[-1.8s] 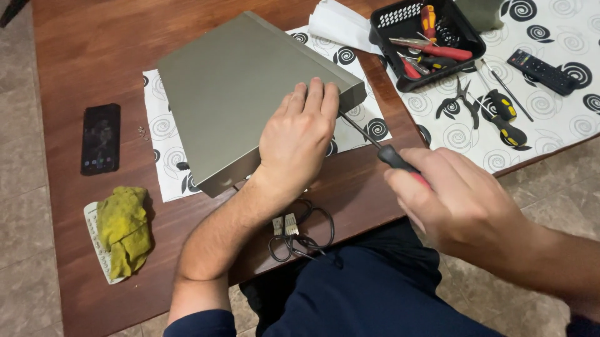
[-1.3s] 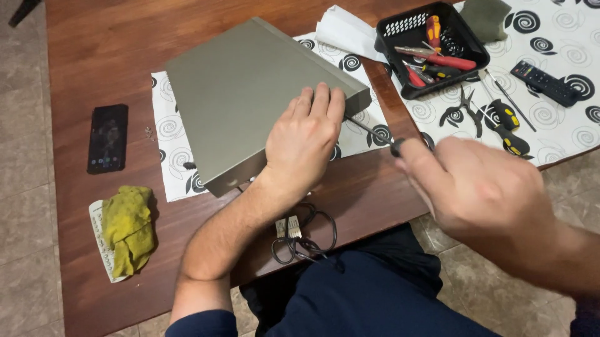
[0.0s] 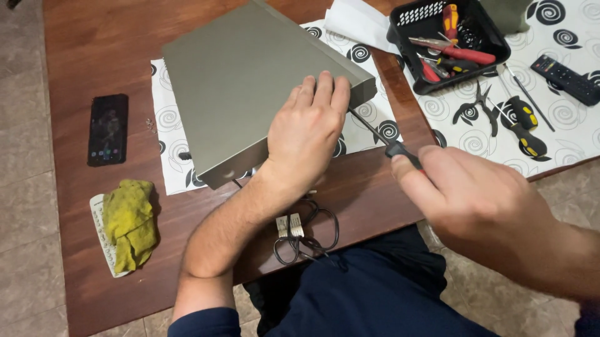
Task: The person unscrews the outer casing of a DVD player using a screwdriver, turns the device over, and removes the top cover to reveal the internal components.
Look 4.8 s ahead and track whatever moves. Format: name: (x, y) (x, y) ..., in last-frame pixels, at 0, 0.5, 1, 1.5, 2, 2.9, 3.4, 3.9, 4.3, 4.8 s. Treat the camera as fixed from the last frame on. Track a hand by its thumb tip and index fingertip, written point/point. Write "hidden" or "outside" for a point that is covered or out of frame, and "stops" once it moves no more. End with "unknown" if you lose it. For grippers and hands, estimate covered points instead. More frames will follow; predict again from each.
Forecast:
red and black screwdriver: (396, 151) (394, 151) (408, 138) (405, 138) (402, 142) (410, 138) (406, 146) (415, 136) (416, 138) (425, 133)
right hand: (400, 163)/(408, 162) (410, 164)/(409, 165) (432, 147)/(428, 152) (406, 170)/(416, 141) (419, 167)/(410, 159) (442, 167)/(421, 160) (433, 176)/(409, 167) (410, 174)/(431, 142) (423, 161)/(430, 144) (429, 144)/(440, 130)

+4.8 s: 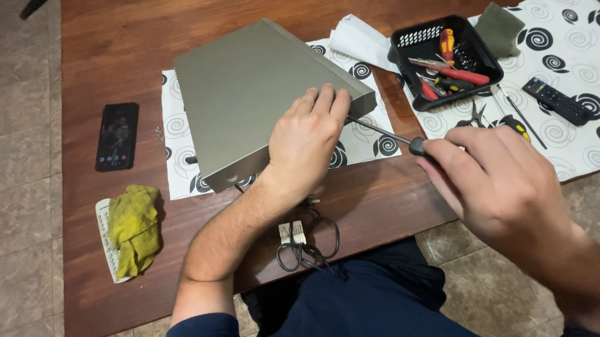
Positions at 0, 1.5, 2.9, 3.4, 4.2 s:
silver DVD player: (266, 100) (265, 102) (258, 101) (259, 106) (261, 113)
red and black screwdriver: (417, 146) hidden (353, 142) (370, 124) (318, 135)
left hand: (315, 117)/(335, 104) (330, 120)/(339, 99) (318, 126)/(333, 106) (331, 140)/(340, 122) (330, 164)/(344, 137)
right hand: (421, 157)/(431, 144) (348, 122)/(359, 120) (371, 141)/(368, 133) (380, 130)/(384, 127) (339, 127)/(339, 114)

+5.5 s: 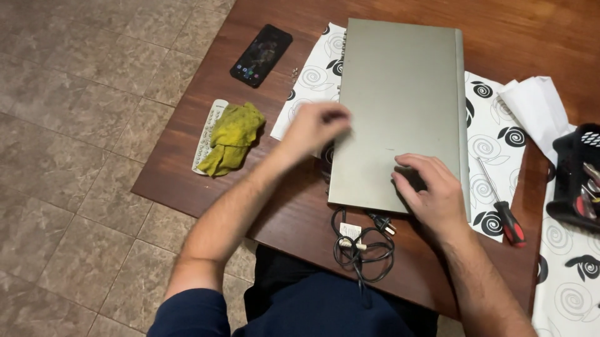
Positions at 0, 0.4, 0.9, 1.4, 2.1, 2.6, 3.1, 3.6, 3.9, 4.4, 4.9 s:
left hand: (349, 124)/(352, 116) (290, 84)/(297, 79) (282, 80)/(295, 75) (334, 126)/(331, 106) (337, 180)/(321, 150) (339, 171)/(328, 144) (336, 170)/(335, 149) (334, 169)/(332, 150) (342, 164)/(330, 145) (373, 206)/(388, 180) (355, 214)/(354, 145)
right hand: (396, 170)/(398, 161) (394, 173)/(394, 168) (395, 175)/(396, 173) (398, 180)/(397, 171) (430, 218)/(467, 163) (439, 221)/(473, 163) (441, 208)/(467, 163) (438, 207)/(466, 165) (448, 184)/(465, 165) (430, 220)/(467, 165) (445, 225)/(467, 171)

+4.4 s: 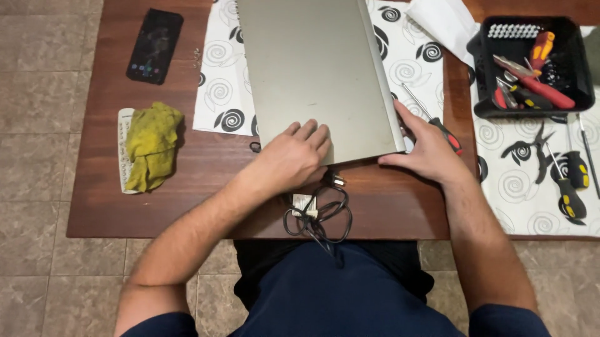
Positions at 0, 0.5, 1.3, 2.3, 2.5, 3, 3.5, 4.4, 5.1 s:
silver DVD player: (317, 73) (318, 75) (311, 74) (310, 65) (307, 69) (303, 66) (312, 72) (313, 66) (313, 73)
left hand: (323, 171)/(327, 141) (304, 186)/(279, 119) (259, 95)/(241, 86) (252, 70)/(246, 68) (246, 85)/(248, 73) (243, 92)/(251, 83) (248, 68)/(244, 67) (258, 75)/(248, 73) (259, 84)/(247, 80)
right hand: (378, 166)/(395, 101) (393, 165)/(397, 107) (374, 136)/(381, 118) (282, 102)/(276, 87) (238, 104)/(233, 96) (234, 110)/(242, 99) (374, 83)/(372, 80) (370, 79)/(376, 75) (368, 81)/(375, 79)

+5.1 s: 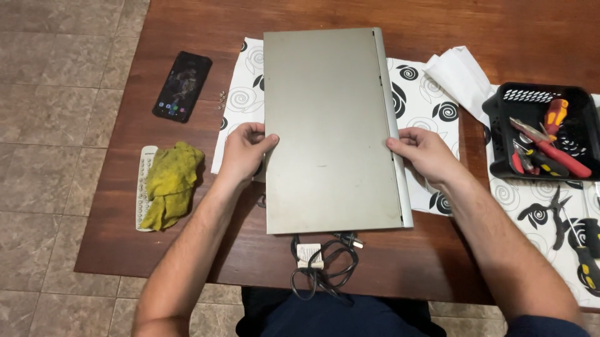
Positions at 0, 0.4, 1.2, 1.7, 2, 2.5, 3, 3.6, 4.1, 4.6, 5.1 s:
silver DVD player: (332, 129) (337, 159) (339, 173) (340, 149) (324, 148) (319, 151) (331, 157) (345, 142) (348, 131) (347, 134) (351, 135)
red and black screwdriver: (416, 197) (416, 197) (416, 197) (416, 197) (416, 197) (416, 197) (488, 208) (488, 187) stops
left hand: (278, 138)/(265, 131) (282, 167)/(269, 158) (278, 156)/(268, 157) (282, 156)/(269, 159) (285, 187)/(274, 191) (290, 200)/(280, 202) (313, 218)/(304, 214) (341, 225)/(341, 213) (371, 109)/(364, 103) (377, 103)/(371, 93) (378, 98)/(372, 89)
right hand: (387, 144)/(392, 140) (395, 174)/(402, 166) (400, 172)/(403, 175) (399, 138)/(402, 127) (368, 110)/(364, 102) (399, 119)/(396, 102) (471, 206)/(476, 196) (368, 214)/(344, 208) (368, 188)/(348, 195) (363, 190)/(345, 197) (374, 184)/(359, 191)

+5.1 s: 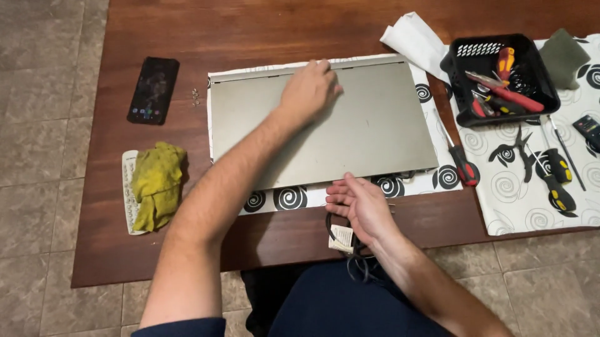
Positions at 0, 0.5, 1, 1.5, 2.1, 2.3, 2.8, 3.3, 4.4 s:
silver DVD player: (319, 126) (320, 137) (319, 133) (321, 128) (320, 131) (320, 131) (314, 128) (315, 128) (305, 132)
left hand: (339, 86)/(332, 78) (336, 77)/(335, 81) (332, 74)/(331, 71) (338, 67)/(334, 68) (359, 68)/(352, 68) (359, 67)/(351, 69) (383, 65)/(373, 67) (383, 64)/(373, 68) (394, 65)/(381, 70)
right hand: (348, 171)/(335, 181) (341, 180)/(331, 195) (325, 184)/(307, 196) (329, 179)/(314, 190) (375, 179)/(356, 187) (371, 181)/(356, 187) (435, 178)/(423, 182) (432, 176)/(436, 158) (392, 74)/(399, 94)

